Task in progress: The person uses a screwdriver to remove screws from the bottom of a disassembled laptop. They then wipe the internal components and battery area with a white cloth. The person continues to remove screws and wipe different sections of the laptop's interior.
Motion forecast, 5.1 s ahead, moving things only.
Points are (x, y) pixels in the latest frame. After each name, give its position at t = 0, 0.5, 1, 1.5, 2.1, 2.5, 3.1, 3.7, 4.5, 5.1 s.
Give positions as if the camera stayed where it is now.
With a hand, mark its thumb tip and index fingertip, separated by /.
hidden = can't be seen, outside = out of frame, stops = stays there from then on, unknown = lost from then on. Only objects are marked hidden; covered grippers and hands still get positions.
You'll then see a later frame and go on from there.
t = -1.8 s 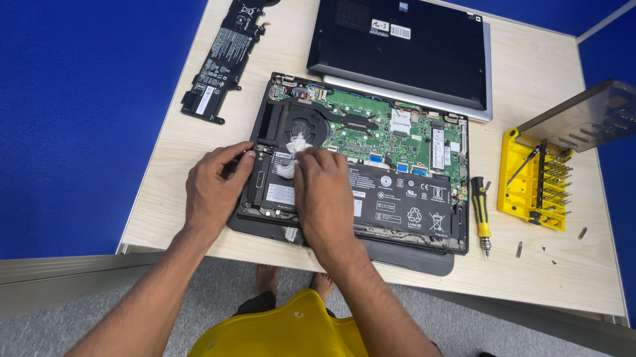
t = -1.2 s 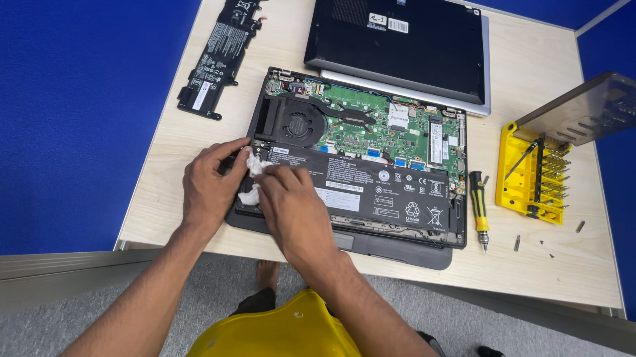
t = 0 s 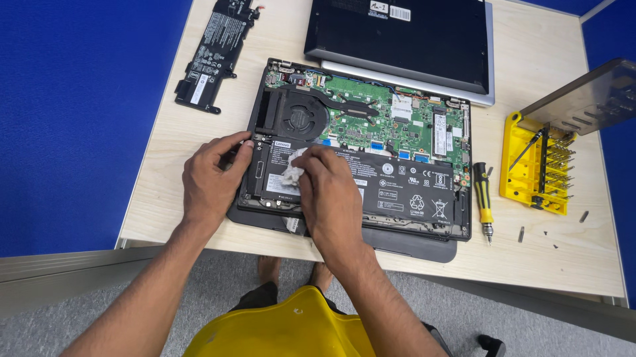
crumpled white cloth: (293, 170) (338, 165) (366, 170) (378, 176) (246, 177) (241, 176) (235, 187) (298, 178) (248, 167) (249, 168)
left hand: (249, 149)/(248, 137) (247, 149)/(246, 138) (246, 149)/(245, 137) (245, 148)/(244, 137) (245, 148)/(243, 136) (246, 148)/(247, 146) (248, 148)/(250, 152) stops
right hand: (301, 177)/(298, 166) (341, 171)/(344, 150) (366, 177)/(368, 161) (385, 180)/(387, 164) (255, 186)/(250, 163) (249, 185)/(244, 164) (243, 194)/(237, 179) (288, 174)/(288, 166) (251, 174)/(251, 159) (251, 173)/(253, 161)

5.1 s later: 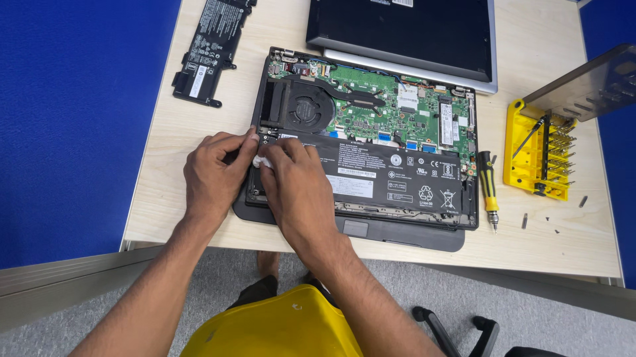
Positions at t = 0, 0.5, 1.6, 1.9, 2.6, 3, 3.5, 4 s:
crumpled white cloth: (260, 162) (340, 156) (388, 157) (411, 161) (433, 175) (439, 164) (453, 167) (454, 183)
left hand: (256, 142)/(256, 144) (254, 141)/(253, 147) (254, 141)/(253, 147) (252, 140)/(251, 148) (371, 175)/(375, 166) (373, 178)/(376, 160) (374, 179)/(376, 165) (376, 180)/(379, 168)
right hand: (263, 167)/(264, 154) (335, 157)/(335, 145) (394, 179)/(387, 160) (409, 181)/(404, 161) (439, 176)/(445, 152) (399, 190)/(420, 163) (416, 188)/(434, 163) (447, 190)/(456, 174)

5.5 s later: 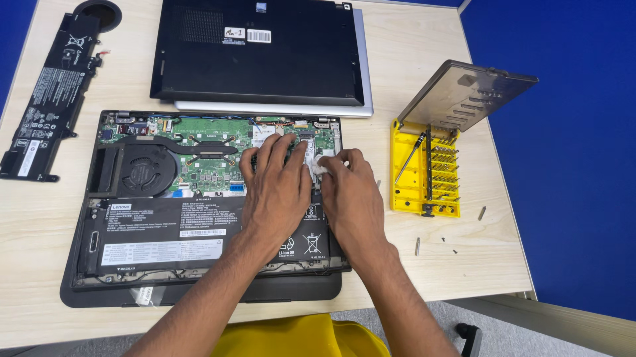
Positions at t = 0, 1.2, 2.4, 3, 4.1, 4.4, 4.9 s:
crumpled white cloth: (319, 166) (318, 125) (434, 232) stops
yellow and black screwdriver: (367, 230) (367, 230) (367, 230) (372, 224) (381, 296) (380, 294) (385, 288)
left hand: (303, 171)/(300, 147) (302, 176)/(298, 145) (275, 233)/(291, 214) (283, 253)/(284, 231) (303, 281)/(300, 272) (308, 277)/(303, 271) (310, 271)/(299, 271)
right hand: (327, 176)/(322, 160) (328, 134)/(324, 123) (424, 239)/(430, 236) (366, 233)/(374, 215) (346, 287)/(342, 275) (347, 286)/(342, 274) (351, 279)/(345, 268)

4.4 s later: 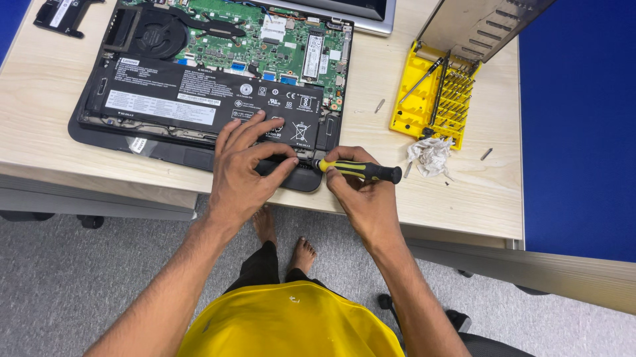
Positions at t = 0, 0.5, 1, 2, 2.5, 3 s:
yellow and black screwdriver: (352, 170) (359, 167) (387, 164) (318, 188) (331, 175) (325, 177)
left hand: (294, 165)/(291, 158) (298, 162)/(287, 159) (296, 160)/(298, 140) (291, 161)/(285, 160) (298, 179)/(299, 159) (295, 178)/(296, 154)
right hand: (327, 173)/(326, 162) (333, 170)/(330, 159) (353, 164)/(351, 162) (323, 198)/(312, 160) (324, 183)/(321, 153) (325, 188)/(320, 157)

